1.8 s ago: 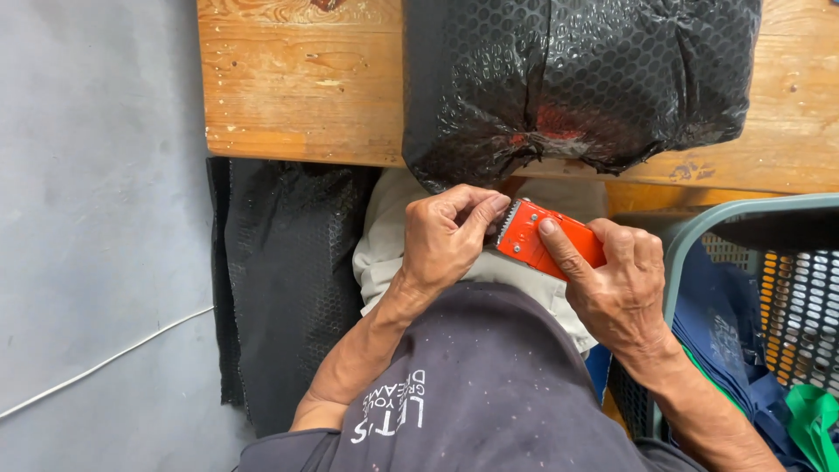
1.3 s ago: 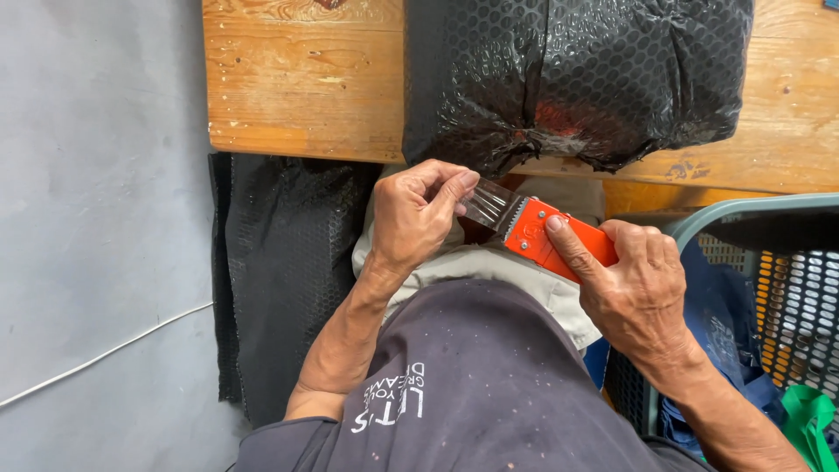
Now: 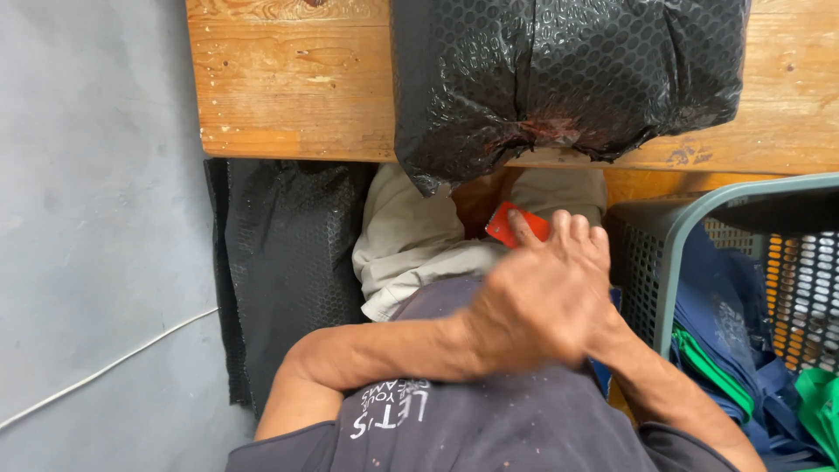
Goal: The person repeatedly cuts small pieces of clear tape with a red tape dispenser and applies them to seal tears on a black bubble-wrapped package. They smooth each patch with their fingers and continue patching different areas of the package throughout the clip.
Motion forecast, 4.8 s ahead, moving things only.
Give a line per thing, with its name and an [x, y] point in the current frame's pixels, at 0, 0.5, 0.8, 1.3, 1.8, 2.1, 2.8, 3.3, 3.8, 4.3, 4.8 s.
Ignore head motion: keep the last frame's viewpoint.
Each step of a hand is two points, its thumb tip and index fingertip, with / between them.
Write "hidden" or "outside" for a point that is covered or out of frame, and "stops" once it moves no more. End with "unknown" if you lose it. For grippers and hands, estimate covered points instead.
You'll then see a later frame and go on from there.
red tape dispenser with tape roll: [516, 226] [822, 147] [811, 95] [765, 95] stops
black bubble-wrapped package: [566, 79] [566, 79] [566, 79] [566, 79] [566, 79] [566, 79] [543, 76] [539, 68] [554, 65] [567, 61] [569, 63]
piece of clear tape: [511, 193] [555, 188] [557, 198] [532, 199] [512, 250] [522, 215] [551, 115] [456, 178] [495, 154] [489, 224] [534, 191]
left hand: [599, 280]/[587, 296] [485, 199]/[509, 174] [465, 201]/[514, 188] [417, 185]/[497, 188] [429, 204]/[489, 242] [399, 206]/[393, 197] [394, 153]/[390, 109] [417, 145]/[388, 119] [431, 133]/[405, 100] [433, 128]/[424, 124] [460, 164]/[448, 141]
right hand: [541, 255]/[519, 218] [824, 175]/outside [808, 118]/[819, 76] [526, 233]/[536, 224] [524, 259]/[510, 264] [588, 244]/[593, 230] [549, 98]/[483, 117] [458, 156]/[438, 163] [482, 145]/[447, 149] [494, 201]/[471, 174] [544, 173]/[464, 165]

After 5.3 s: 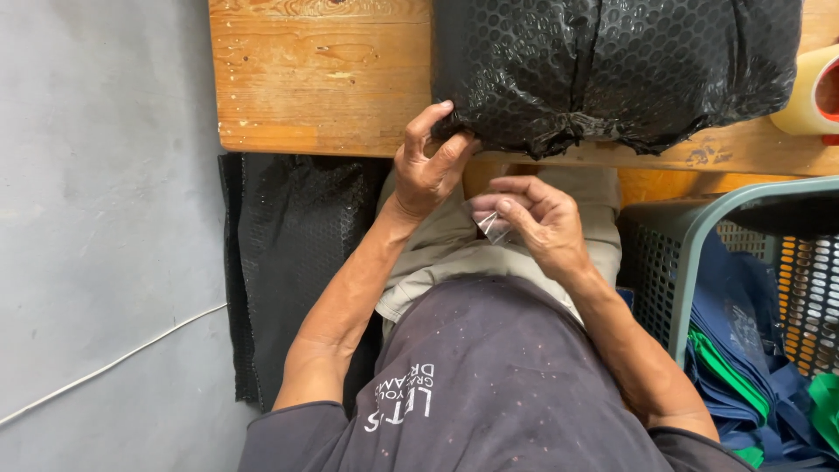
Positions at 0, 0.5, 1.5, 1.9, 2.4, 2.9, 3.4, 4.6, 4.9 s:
black bubble-wrapped package: [613, 71] [632, 83] [629, 85] [627, 86] [626, 87] [622, 82] stops
piece of clear tape: [493, 226] [497, 182] [494, 180] [491, 181] [489, 183] [489, 175] [489, 173] stops
left hand: [475, 137]/[473, 133] [496, 142]/[491, 144] [474, 148]/[488, 150] [469, 155]/[494, 151] [479, 168]/[491, 161] [482, 173]/[487, 167] [475, 178]/[489, 170] [479, 173]/[480, 169] [475, 174]/[480, 166]
right hand: [502, 202]/[494, 180] [506, 175]/[500, 173] [509, 164]/[508, 162] [506, 181]/[502, 176] [505, 198]/[499, 193] [505, 176]/[512, 164] [504, 155]/[517, 166] [508, 136]/[507, 153] [502, 139]/[507, 155]

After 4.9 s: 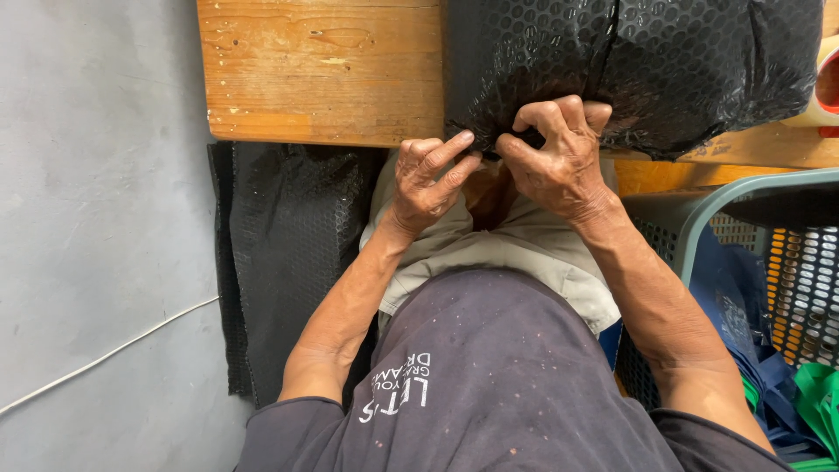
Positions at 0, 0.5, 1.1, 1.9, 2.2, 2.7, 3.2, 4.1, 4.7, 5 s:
black bubble-wrapped package: [627, 73] [626, 73] [627, 65] [627, 51] [622, 48] [625, 45] [622, 43] [624, 44] [614, 46] [615, 41]
left hand: [477, 166]/[483, 158] [473, 165]/[485, 155] [479, 162]/[479, 153] [483, 158]/[486, 144] [481, 144]/[451, 137] [461, 123]/[449, 110] [455, 129]/[448, 125] [463, 142]/[434, 119] [472, 141]/[472, 123] [468, 137]/[453, 114]
right hand: [506, 130]/[510, 147] [494, 159]/[506, 161] [509, 156]/[497, 168] [503, 152]/[504, 162] [495, 141]/[524, 152] [481, 111]/[514, 78] [492, 121]/[508, 83] [491, 133]/[507, 79] [509, 135]/[501, 84] [489, 130]/[503, 86]

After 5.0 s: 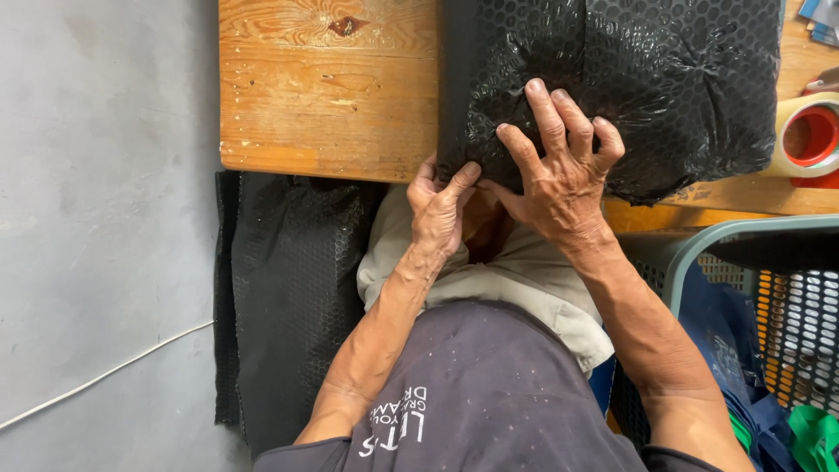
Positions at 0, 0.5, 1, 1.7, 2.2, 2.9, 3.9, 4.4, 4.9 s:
black bubble-wrapped package: [608, 94] [612, 99] [615, 101] [609, 101] [604, 94] [600, 88] [534, 101] [576, 155] [584, 135]
left hand: [470, 173]/[456, 150] [480, 190]/[469, 165] [468, 178]/[467, 162] [465, 171]/[459, 170] [456, 171]/[454, 158] [463, 154]/[450, 123] [317, 92]/[289, 41] [511, 13]/outside [502, 267]/[532, 195]
right hand: [490, 168]/[504, 130] [592, 126]/[630, 93] [544, 149]/[655, 52] [480, 163]/[522, 89] [479, 161]/[517, 87] [714, 68]/[791, 7] [647, 246]/[686, 200] [520, 308]/[519, 303] [529, 287]/[526, 276]

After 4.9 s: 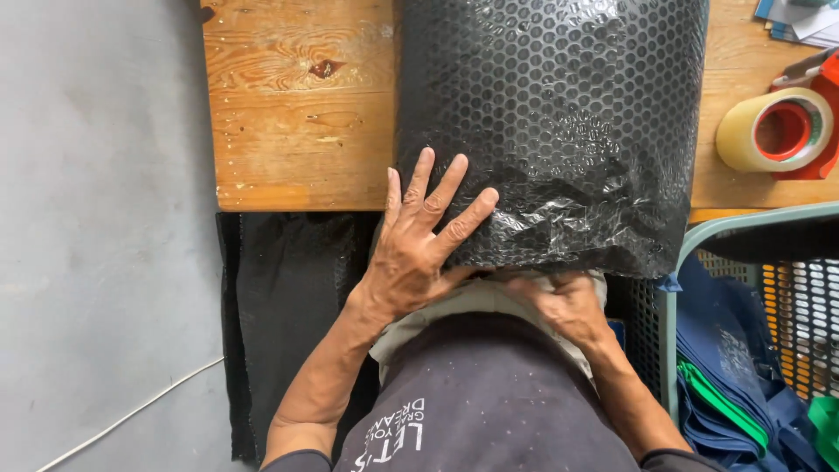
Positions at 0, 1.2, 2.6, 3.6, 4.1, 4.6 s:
black bubble-wrapped package: [545, 136] [525, 110] [513, 112] [510, 101] [504, 99] [508, 110]
left hand: [480, 271]/[493, 199] [424, 173]/[405, 126] [374, 185]/[366, 187] [359, 193]/[353, 195] [380, 175]/[367, 155] [373, 167]/[374, 160]
right hand: [516, 287]/[514, 278] [462, 242]/[477, 240] [408, 188]/[409, 187] [391, 181]/[399, 182] [404, 184]/[386, 171] [496, 196]/[494, 190]

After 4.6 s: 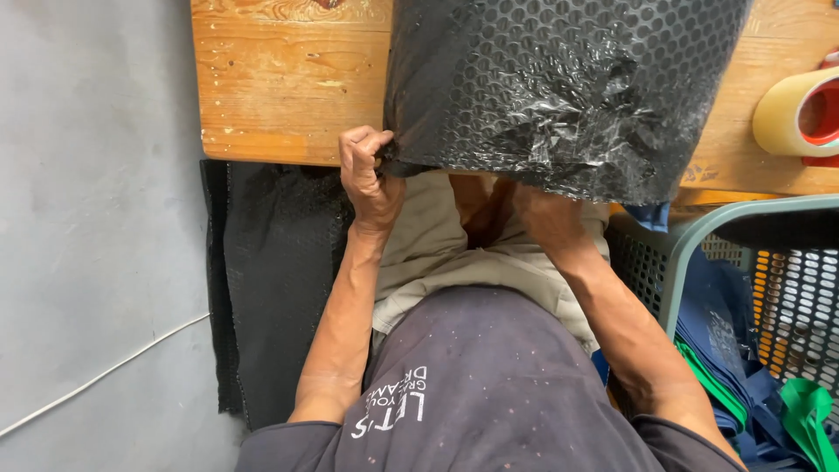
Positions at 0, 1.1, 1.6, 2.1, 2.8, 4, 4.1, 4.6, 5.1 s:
red tape dispenser with tape roll: [802, 114] [802, 114] [802, 114] [802, 114] [802, 134] [592, 240] [585, 245] [563, 242] [575, 255]
left hand: [393, 142]/[394, 134] [542, 196]/[602, 128] [515, 114]/[612, 125] [563, 132]/[623, 128] [598, 242]/[600, 128] [540, 213]/[541, 174] [532, 211]/[535, 186] [511, 215]/[504, 172] [456, 204]/[432, 157]
right hand: [519, 182]/[517, 175] outside unknown

